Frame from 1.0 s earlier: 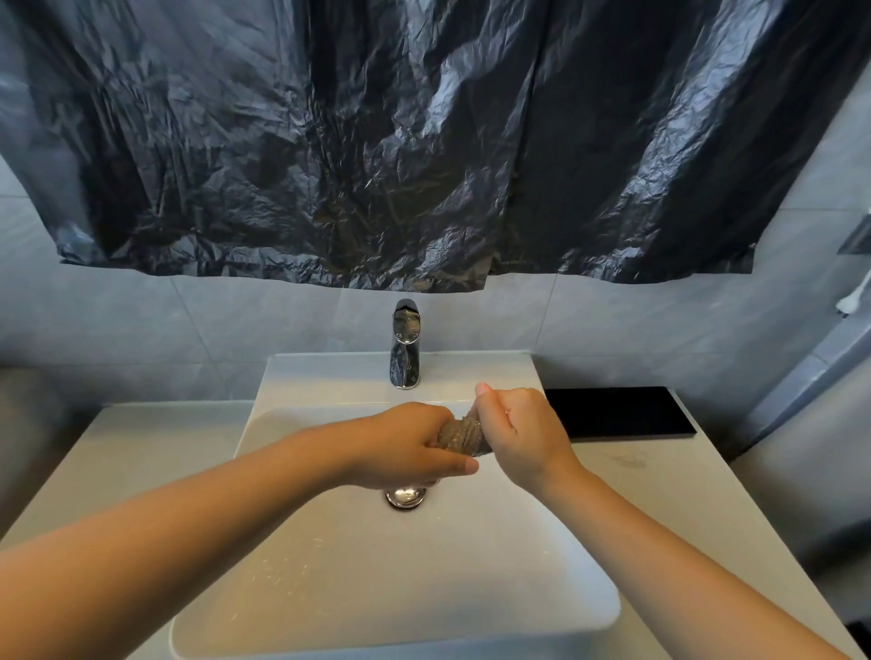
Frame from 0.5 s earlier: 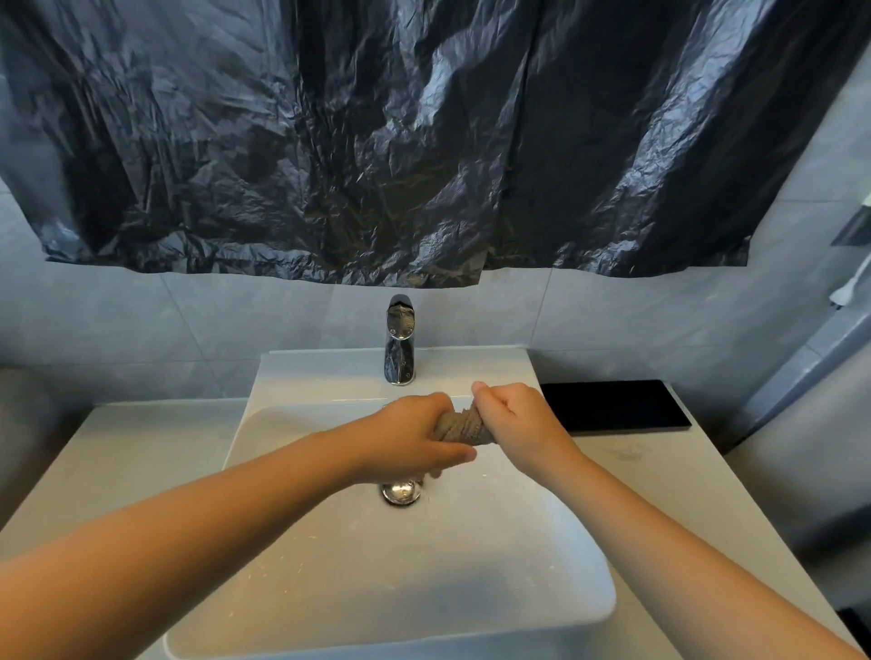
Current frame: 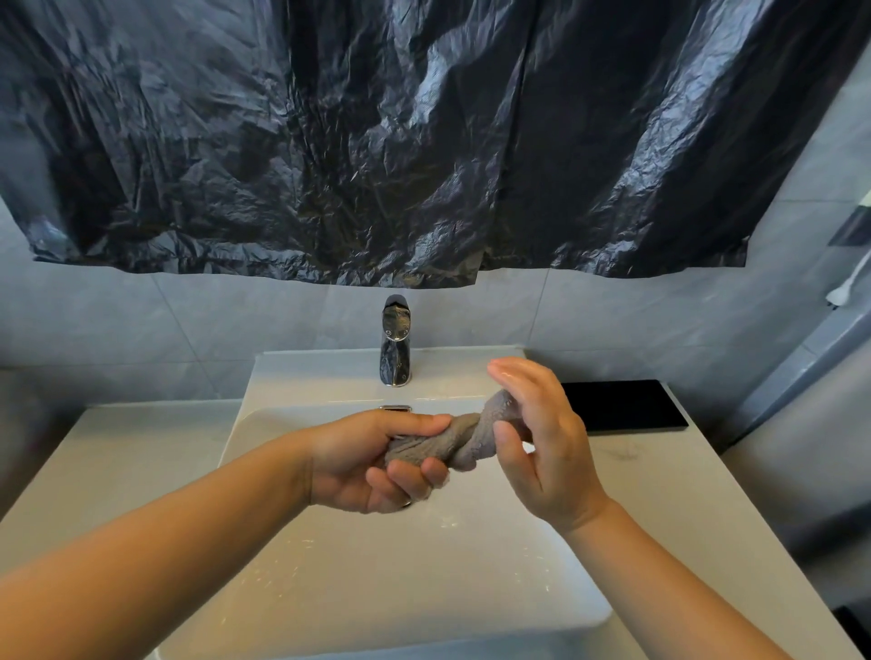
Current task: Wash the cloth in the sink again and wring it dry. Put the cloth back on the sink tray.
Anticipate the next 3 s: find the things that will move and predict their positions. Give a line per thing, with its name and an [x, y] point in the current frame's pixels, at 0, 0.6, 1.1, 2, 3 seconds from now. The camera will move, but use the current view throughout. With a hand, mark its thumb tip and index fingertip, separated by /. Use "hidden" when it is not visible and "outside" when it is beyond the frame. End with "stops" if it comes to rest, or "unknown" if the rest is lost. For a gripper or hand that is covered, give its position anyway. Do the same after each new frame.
gray cloth: [459, 440] [463, 445] [487, 456] [627, 506] [647, 403]
left hand: [459, 429]/[472, 470] [468, 458]/[445, 468] [485, 468]/[463, 464] [623, 530]/[599, 523] [630, 392]/[596, 383]
right hand: [502, 408]/[492, 362] [480, 416]/[482, 450] [504, 432]/[507, 459] [676, 495]/[665, 469] [684, 393]/[686, 381]

